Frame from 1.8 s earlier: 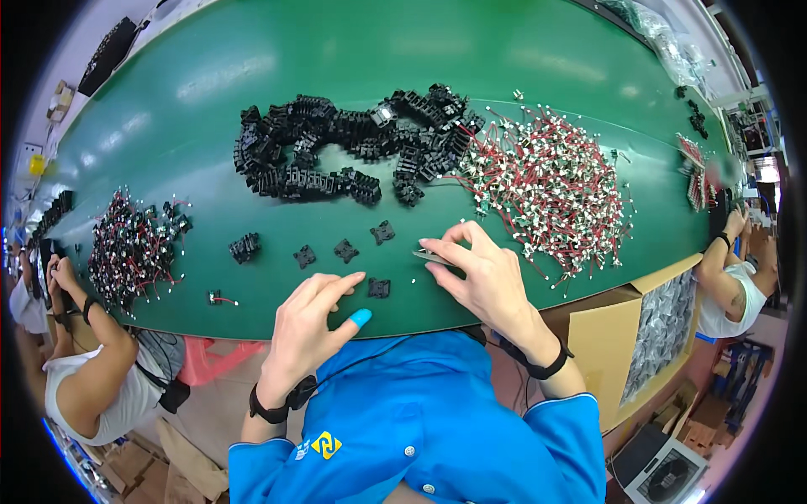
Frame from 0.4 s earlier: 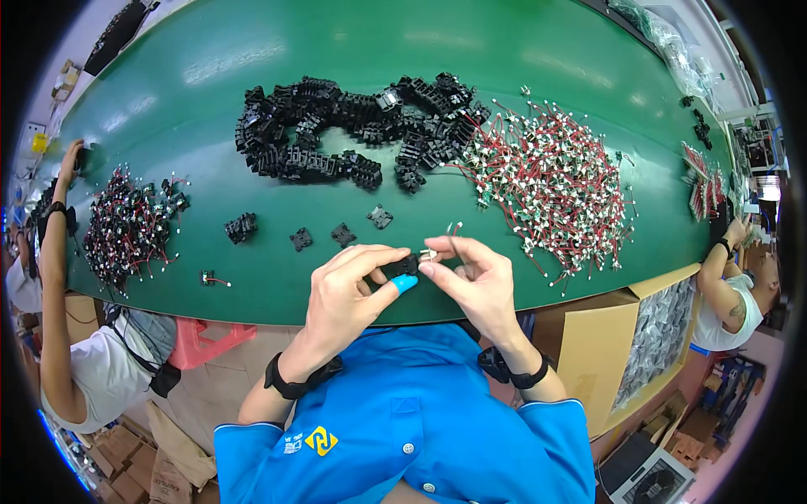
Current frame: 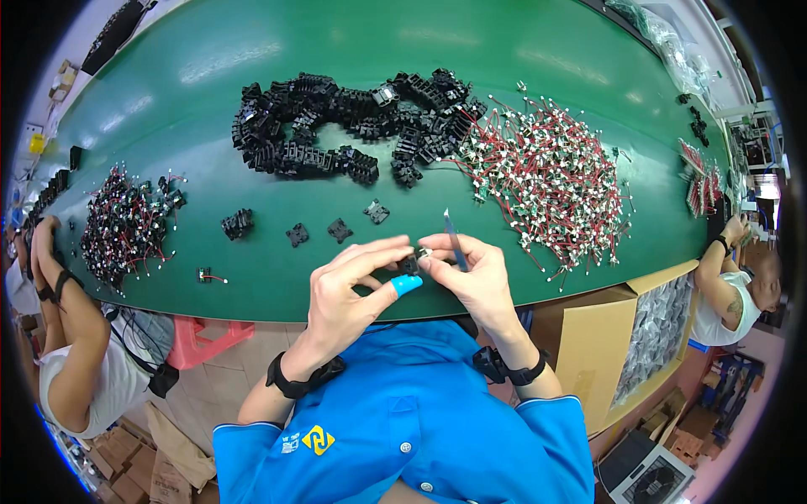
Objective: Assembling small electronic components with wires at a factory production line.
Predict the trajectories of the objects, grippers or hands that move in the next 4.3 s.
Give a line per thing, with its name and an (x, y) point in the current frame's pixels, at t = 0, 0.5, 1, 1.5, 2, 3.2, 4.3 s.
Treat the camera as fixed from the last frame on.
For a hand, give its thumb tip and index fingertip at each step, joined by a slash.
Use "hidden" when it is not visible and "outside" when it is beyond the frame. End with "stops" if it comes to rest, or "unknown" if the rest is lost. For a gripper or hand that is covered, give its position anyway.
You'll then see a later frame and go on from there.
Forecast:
metal tweezers: (455, 244) (468, 300) (463, 328) (445, 326) (463, 337) (434, 319) (421, 322)
black plastic housing: (406, 265) (406, 280) (414, 300) (414, 300) (411, 287) hidden (394, 280)
small circuit board with red wire: (424, 253) (442, 291) (439, 301) (433, 295) (443, 299) (426, 286) (396, 284)
left hand: (401, 280)/(404, 248) (393, 297)/(404, 255) (393, 324)/(418, 278) (399, 324)/(418, 274) (398, 313)/(412, 268) (400, 298)/(409, 267) (389, 307)/(391, 245)
right hand: (424, 260)/(420, 243) (445, 304)/(446, 271) (451, 321)/(438, 290) (447, 314)/(439, 292) (457, 313)/(455, 291) (411, 302)/(439, 294) (408, 305)/(420, 281)

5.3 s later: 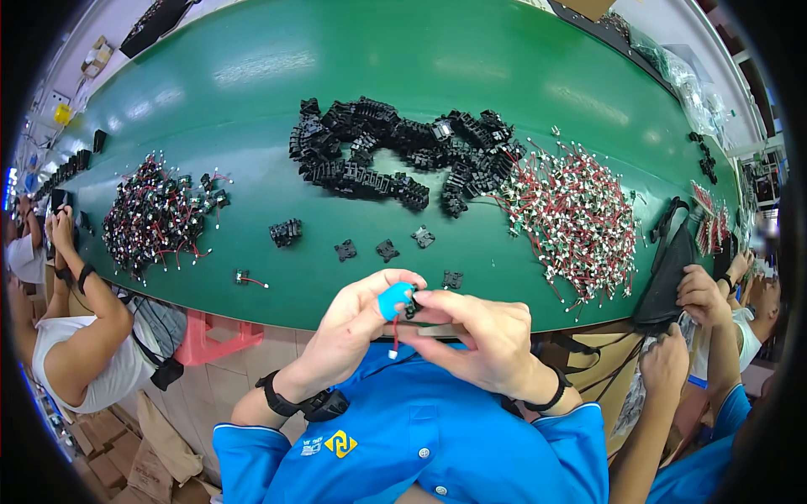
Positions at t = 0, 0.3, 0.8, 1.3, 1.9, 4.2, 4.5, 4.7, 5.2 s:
metal tweezers: (435, 331) (447, 335) (464, 377) (453, 354) (443, 390) (483, 274) stops
black plastic housing: (411, 304) (418, 312) (420, 376) (406, 369) (415, 392) (392, 299) stops
small circuit board with red wire: (407, 310) (414, 315) (418, 379) (412, 373) (420, 396) (394, 302) stops
left hand: (396, 286)/(417, 280) (402, 294)/(423, 288) (409, 387)/(447, 348) (399, 379)/(430, 361) (409, 403)/(435, 388) (246, 379)/(246, 384) (359, 436)/(361, 443) (314, 418)/(329, 422) (288, 460)/(295, 464)
right hand: (416, 336)/(426, 296) (426, 337)/(429, 291) (444, 386)/(420, 353) (462, 363)/(448, 336) (482, 389)/(473, 367) (527, 410)/(523, 412) (543, 408)/(537, 409) (549, 392)/(546, 394) (485, 325)/(486, 328)

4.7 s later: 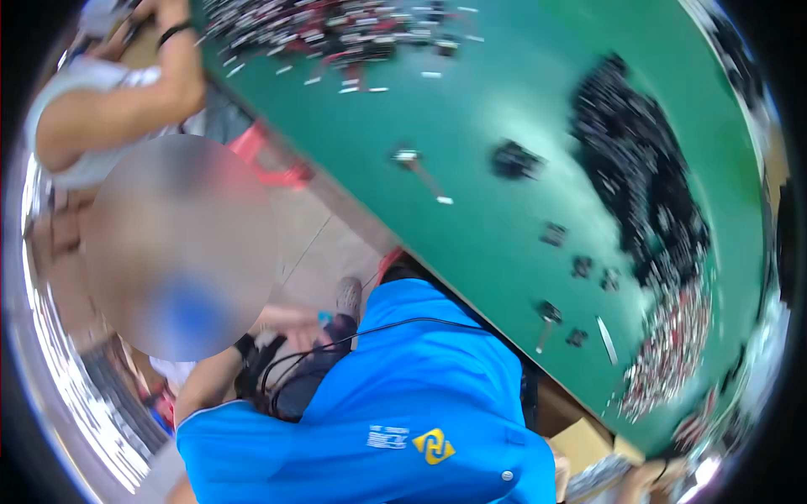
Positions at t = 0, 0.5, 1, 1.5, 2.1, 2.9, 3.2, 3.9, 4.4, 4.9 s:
left hand: (320, 321)/(329, 330) (265, 349)/(268, 353) (291, 313)/(301, 321) (304, 288)/(314, 305) (317, 279)/(330, 294) (309, 312)/(331, 303) (349, 360)/(357, 380) (404, 341)/(398, 338) (420, 354)/(425, 341) (449, 332)/(442, 316)
right hand: (532, 444)/(526, 442) (546, 360)/(542, 361) (547, 360)/(541, 360) (550, 382)/(544, 380) (541, 396)/(535, 394) (545, 383)/(538, 382) (544, 379)/(538, 378) (517, 388)/(527, 372) (495, 367)/(474, 348) (489, 333)/(484, 313)

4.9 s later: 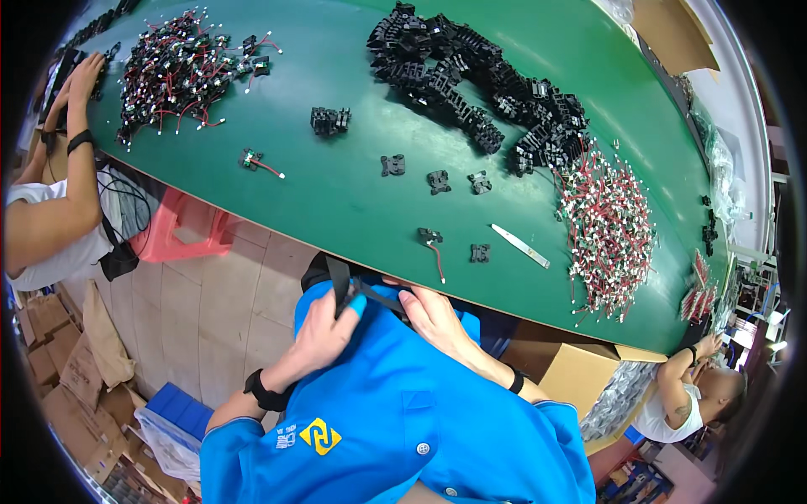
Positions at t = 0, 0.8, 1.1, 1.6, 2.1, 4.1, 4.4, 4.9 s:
left hand: (365, 306)/(357, 297) (393, 325)/(378, 318) (391, 325)/(374, 312) (386, 332)/(375, 316) (346, 326)/(358, 286) unknown
right hand: (404, 293)/(392, 277) (411, 289)/(403, 280) (407, 300)/(403, 271) (397, 310)/(394, 280) (490, 323)/(486, 320) (353, 369)/(346, 345) (379, 359)/(374, 340) (417, 334)/(418, 320)

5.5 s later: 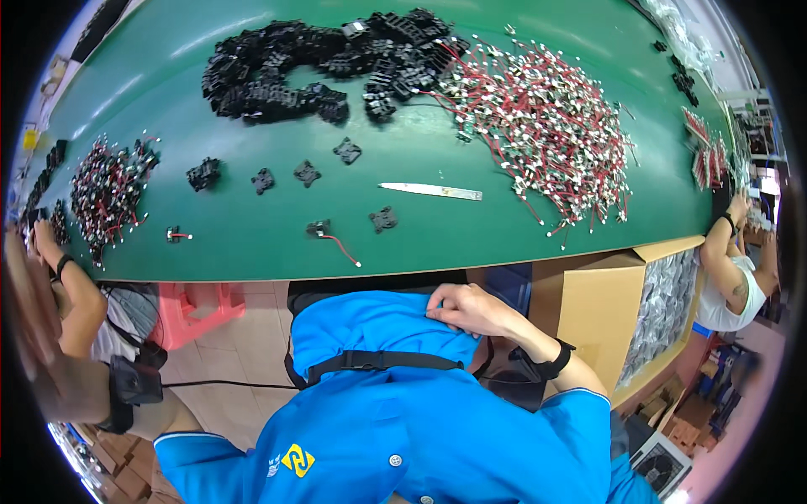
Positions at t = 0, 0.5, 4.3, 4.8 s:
right hand: (434, 320)/(436, 309) (440, 295)/(439, 284) (542, 347)/(538, 334) (444, 207)/(438, 186)

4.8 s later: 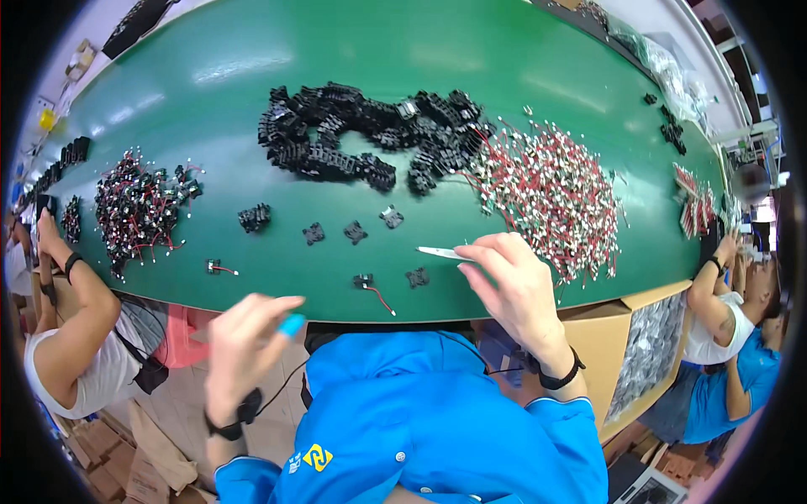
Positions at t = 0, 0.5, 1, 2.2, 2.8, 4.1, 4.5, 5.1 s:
metal tweezers: (454, 255) (444, 255) (512, 266) (479, 347) (461, 327) (447, 380) (448, 394) (410, 328)
black plastic housing: (363, 281) (358, 281) (381, 297) (409, 318) (400, 342) (411, 383) (417, 398) (354, 270)
small circuit board with red wire: (367, 285) (364, 282) (382, 303) (413, 320) (404, 344) (415, 385) (420, 401) (357, 270)
left hand: (293, 324)/(296, 299) (353, 285)/(370, 263) (379, 311)/(395, 268) (402, 330)/(437, 302) (384, 355)/(424, 330) (399, 393)/(431, 379) (405, 407)/(431, 393) (344, 275)/(370, 254)
right hand: (470, 269)/(468, 254) (447, 263)/(444, 248) (513, 233)/(512, 217) (429, 344)/(417, 302) (473, 335)/(452, 322) (477, 375)/(451, 362) (459, 392)/(457, 384) (394, 341)/(398, 328)

